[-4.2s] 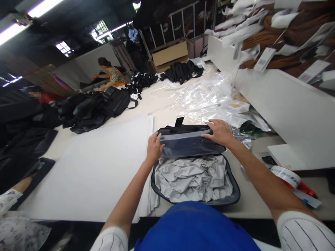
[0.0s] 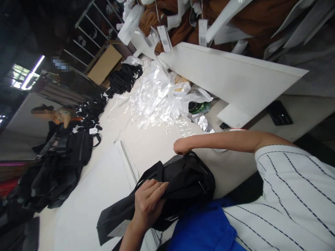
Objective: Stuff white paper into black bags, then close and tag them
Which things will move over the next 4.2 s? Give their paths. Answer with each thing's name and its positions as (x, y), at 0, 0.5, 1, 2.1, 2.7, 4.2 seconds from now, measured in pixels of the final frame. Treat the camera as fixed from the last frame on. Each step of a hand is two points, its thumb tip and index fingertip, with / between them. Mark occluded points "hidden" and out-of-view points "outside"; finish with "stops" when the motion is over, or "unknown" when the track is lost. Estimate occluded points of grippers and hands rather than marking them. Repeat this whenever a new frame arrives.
black zippered bag: (162, 194) (163, 192) (169, 199) (167, 206) (170, 208) (159, 176)
left hand: (165, 192)/(171, 185) (159, 188)/(165, 183) (163, 192)/(167, 190) (190, 178)/(199, 173) (192, 184)/(200, 180) (171, 135)/(169, 127)
right hand: (184, 153)/(184, 155) (195, 148)/(197, 154) (214, 169)/(214, 175) (214, 179)/(213, 181) (212, 175)/(210, 178) (205, 155)/(202, 157)

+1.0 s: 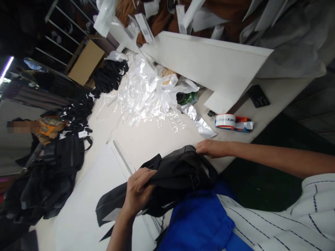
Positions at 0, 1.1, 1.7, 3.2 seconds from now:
black zippered bag: (162, 185) (161, 191) (164, 192) (153, 166)
left hand: (155, 178)/(159, 175) (180, 162)/(187, 156) (182, 167)/(189, 162) (161, 126)/(158, 118)
right hand: (204, 153)/(204, 158) (205, 163)/(204, 165) (203, 160)/(202, 162) (196, 142)/(193, 144)

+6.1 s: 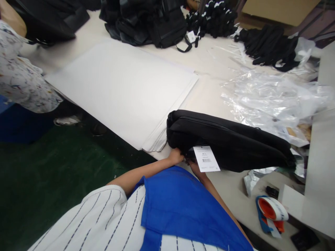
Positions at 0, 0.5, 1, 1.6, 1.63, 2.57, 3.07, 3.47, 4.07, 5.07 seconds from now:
black zippered bag: (230, 142) (231, 143) (226, 142) (216, 143) (216, 143) (223, 146) (205, 140) (200, 138) (201, 142) (200, 142)
left hand: (187, 156)/(185, 156) (180, 151)/(179, 153) (168, 144)/(167, 148) (167, 146)/(167, 150) (166, 146)/(166, 149) (170, 136)/(171, 140) (166, 140)/(168, 144) (165, 139)/(167, 145) (166, 141)/(164, 145) (171, 129)/(172, 132)

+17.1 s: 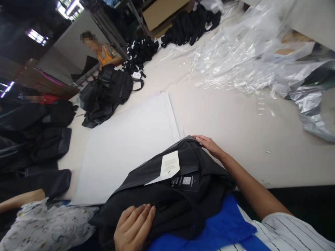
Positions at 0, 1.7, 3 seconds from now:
black zippered bag: (165, 192) (156, 154) (163, 149)
left hand: (147, 227)/(155, 211) (128, 141)/(127, 140) (140, 136)/(139, 137)
right hand: (196, 139)/(192, 138) (210, 162)/(206, 154) (203, 147)/(199, 148)

